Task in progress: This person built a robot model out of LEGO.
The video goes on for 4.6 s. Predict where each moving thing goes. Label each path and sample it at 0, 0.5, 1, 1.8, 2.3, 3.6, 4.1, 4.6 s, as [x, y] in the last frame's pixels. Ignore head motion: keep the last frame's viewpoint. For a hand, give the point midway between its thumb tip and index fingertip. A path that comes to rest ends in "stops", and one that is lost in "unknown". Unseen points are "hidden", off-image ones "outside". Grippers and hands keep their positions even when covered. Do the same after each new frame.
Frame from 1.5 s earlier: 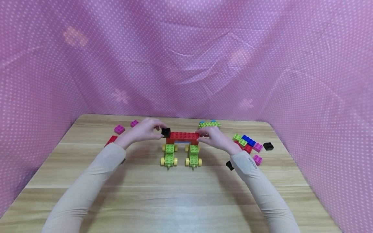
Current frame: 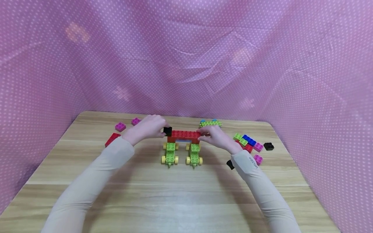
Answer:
black square brick: [269, 146] [269, 146] [269, 146] [269, 146] [269, 146] [271, 150] [258, 142] [236, 140]
right hand: [194, 135] [195, 136] [196, 135] [248, 130] [265, 142] [267, 150] [255, 143] [234, 139]

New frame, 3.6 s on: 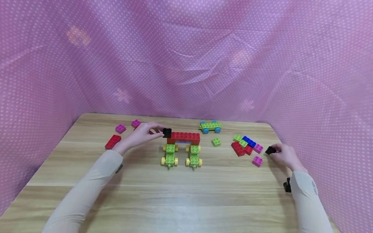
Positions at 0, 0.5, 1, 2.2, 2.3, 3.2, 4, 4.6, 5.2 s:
black square brick: [270, 151] [257, 143] [235, 141] [209, 133] [208, 133] [201, 134] stops
right hand: [267, 151] [254, 145] [233, 141] [207, 134] [206, 134] [199, 135] [198, 135] stops

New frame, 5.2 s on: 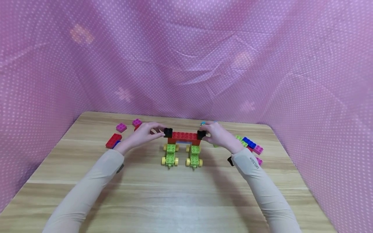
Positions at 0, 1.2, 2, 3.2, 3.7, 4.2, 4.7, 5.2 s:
right hand: [197, 135] [197, 134] [199, 134] [208, 133] [213, 138] [213, 141] stops

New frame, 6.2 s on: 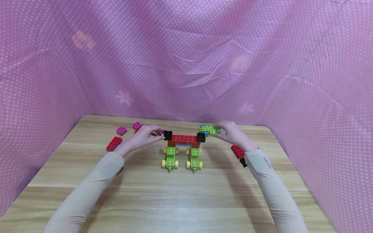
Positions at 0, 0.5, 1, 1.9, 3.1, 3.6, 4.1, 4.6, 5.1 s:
lime green square brick: [213, 131] [205, 128] [201, 126] [189, 130] [180, 133] stops
right hand: [211, 131] [204, 127] [199, 127] [187, 130] [177, 133] stops

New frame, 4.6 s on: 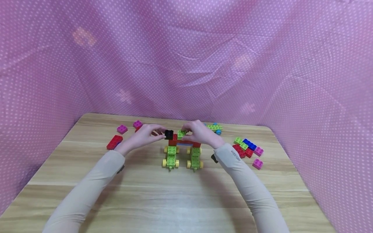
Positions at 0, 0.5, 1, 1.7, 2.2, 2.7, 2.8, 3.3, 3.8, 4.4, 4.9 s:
right hand: [179, 137] [178, 134] [179, 134] [179, 135] [179, 135] [179, 135] [179, 135] [180, 136] [200, 126] [232, 131] [233, 137]

